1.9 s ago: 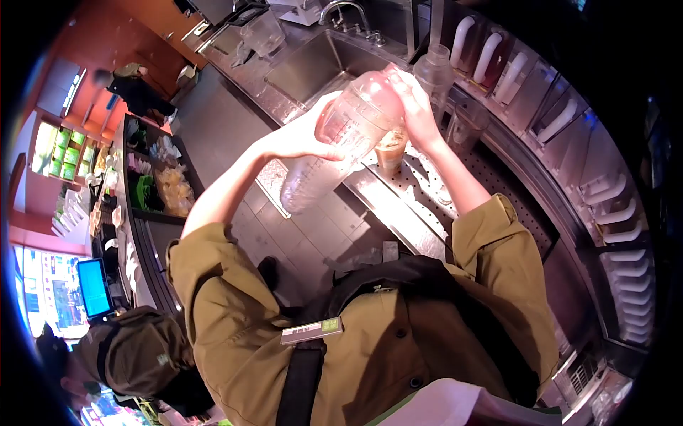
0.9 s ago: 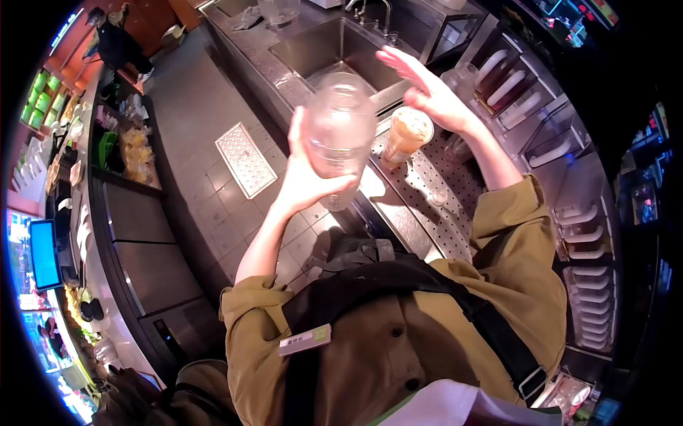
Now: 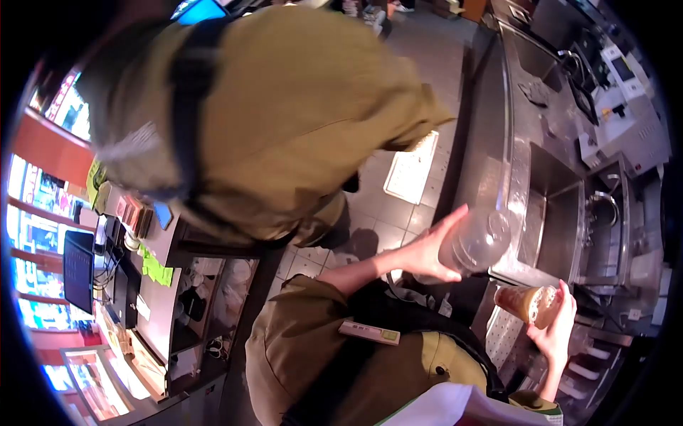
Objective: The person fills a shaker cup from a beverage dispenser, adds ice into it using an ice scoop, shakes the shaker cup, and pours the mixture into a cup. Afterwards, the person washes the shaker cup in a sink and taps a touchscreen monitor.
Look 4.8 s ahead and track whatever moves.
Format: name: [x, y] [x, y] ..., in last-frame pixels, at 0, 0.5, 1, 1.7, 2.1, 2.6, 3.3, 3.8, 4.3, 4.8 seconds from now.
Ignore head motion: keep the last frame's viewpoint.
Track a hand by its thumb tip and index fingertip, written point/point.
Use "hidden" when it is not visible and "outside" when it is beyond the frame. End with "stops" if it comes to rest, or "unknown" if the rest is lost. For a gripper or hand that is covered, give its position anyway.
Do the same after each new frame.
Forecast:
clear plastic shaker cup: [465, 246] [334, 218] [292, 114] [273, 40] [274, 33] [256, 42] [227, 58] stops
clear domed shaker lid: [488, 233] [348, 199] [296, 101] [276, 34] [278, 26] [256, 40] [218, 61] stops
plastic cup of iced milk tea: [527, 304] [440, 196] [336, 54] [267, 20] [254, 23] stops
left hand: [453, 280]/[461, 204] [335, 248]/[316, 188] [299, 132]/[271, 107] [278, 44]/[262, 43] [276, 36]/[266, 36] [263, 42]/[242, 51] [237, 51]/[206, 74] stops
right hand: [536, 325]/[562, 283] [454, 213]/[450, 151] [339, 48]/[321, 25] [269, 13]/[255, 7] [255, 14]/[239, 13] [207, 22]/[203, 19] [189, 29]/[191, 26] [188, 35]/[190, 33] [185, 39]/[188, 36] [187, 41]/[190, 38]

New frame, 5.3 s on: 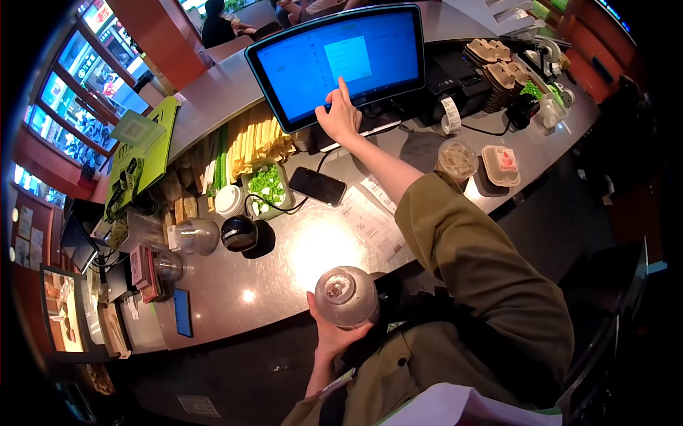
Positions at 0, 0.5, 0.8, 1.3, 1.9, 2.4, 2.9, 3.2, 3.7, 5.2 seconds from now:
clear plastic shaker cup: [349, 300] [350, 305] [356, 307] [382, 303] [465, 317] [509, 388] outside outside outside outside
clear domed shaker lid: [341, 290] [343, 293] [348, 297] [370, 297] [458, 306] [509, 370] outside outside outside outside
left hand: [372, 325]/[305, 290] [374, 329]/[307, 293] [378, 334]/[309, 294] [393, 333]/[346, 282] [453, 348]/[453, 283] [489, 406]/[524, 364] outside outside outside outside
right hand: [321, 107]/[331, 100] [340, 101]/[351, 96] [346, 97]/[354, 91] [457, 162]/[441, 155] unknown

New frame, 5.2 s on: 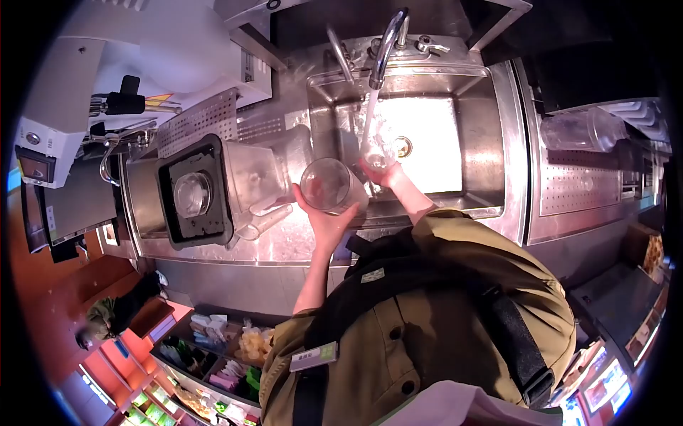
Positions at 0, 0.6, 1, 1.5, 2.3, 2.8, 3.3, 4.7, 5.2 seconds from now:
clear plastic shaker cup: [334, 189] [361, 169] [390, 149] [384, 148] [362, 149] [404, 154] [489, 150] hidden hidden
clear domed shaker lid: [376, 158] [387, 145] [546, 178] [558, 166] [558, 166] [558, 166] [558, 163] hidden hidden
small clear shaker cap: hidden hidden hidden [595, 193] [383, 125] hidden hidden hidden hidden
metal faucet handle: [430, 46] [430, 46] [430, 46] [430, 46] [431, 50] [432, 53] [469, 69] hidden hidden
left hand: [357, 205]/[291, 185] [370, 183]/[326, 143] [396, 152]/[358, 118] [391, 142]/[341, 127] [376, 172]/[332, 141] [372, 143]/[390, 140] [479, 148]/[502, 164] [524, 234]/[542, 229] [407, 318]/[415, 318]
right hand: [381, 150]/[365, 147] [376, 152]/[396, 138] [553, 178]/[564, 182] [590, 187]/[598, 189] [367, 122]/[369, 121] [427, 64]/[433, 79] [570, 172]/[582, 170] [521, 199]/[492, 209] [365, 331]/[361, 321]

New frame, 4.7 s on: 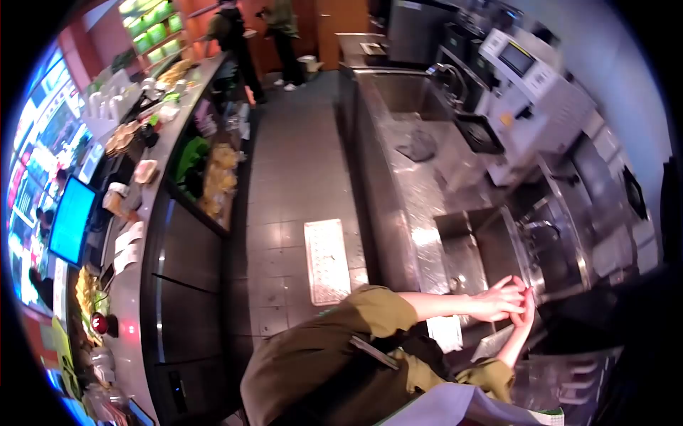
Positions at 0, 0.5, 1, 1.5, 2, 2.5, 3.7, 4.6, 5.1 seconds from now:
left hand: [503, 318]/[524, 309] [304, 307]/[301, 316] [280, 304]/[281, 313] [297, 296]/[299, 303] [254, 312]/[255, 317] [146, 294]/[147, 295] [163, 35]/[141, 29] [236, 185]/[236, 189] [267, 146]/[268, 150]
right hand: [530, 286]/[515, 280] [353, 244]/[355, 243] [344, 242]/[351, 253] [339, 222]/[348, 224] [264, 235]/[265, 233] [208, 251]/[213, 248] [324, 202]/[327, 204] [330, 154]/[334, 156] [319, 125]/[324, 127]

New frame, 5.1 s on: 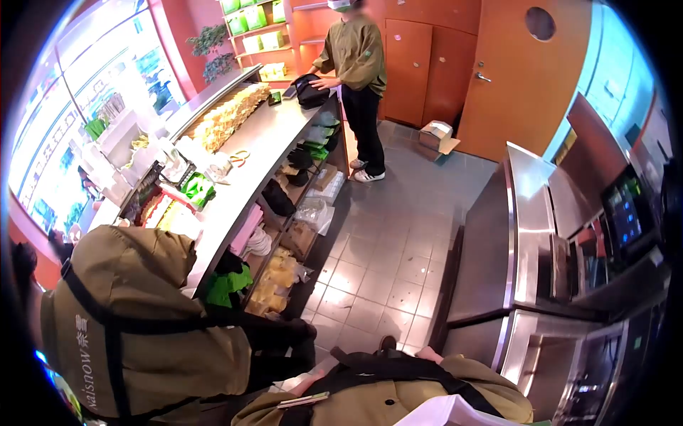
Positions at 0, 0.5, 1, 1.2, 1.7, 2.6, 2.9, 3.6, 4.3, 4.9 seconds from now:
left hand: [325, 364]/[326, 364] [311, 314]/[313, 315] [281, 261]/[285, 260] [270, 250]/[273, 248] [285, 190]/[287, 189] [280, 157]/[282, 157] [278, 161]/[277, 160] [256, 195]/[249, 199] [292, 232]/[285, 235] [395, 349]/[389, 359]
right hand: [414, 358]/[420, 360] [375, 281]/[377, 284] [294, 209]/[293, 208] [264, 186]/[263, 184] [375, 61]/[380, 53] [347, 128]/[352, 128] [288, 132]/[286, 132] [224, 183]/[218, 189] [271, 232]/[263, 239] [365, 378]/[363, 389]

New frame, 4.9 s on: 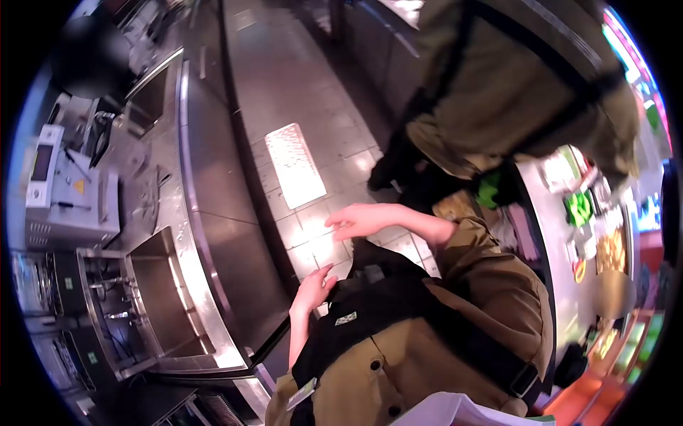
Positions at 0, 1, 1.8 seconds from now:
left hand: [335, 279]/[330, 265] [231, 87]/[231, 85] [351, 1]/[354, 1]
right hand: [338, 237]/[329, 224] [291, 28]/[299, 21] outside

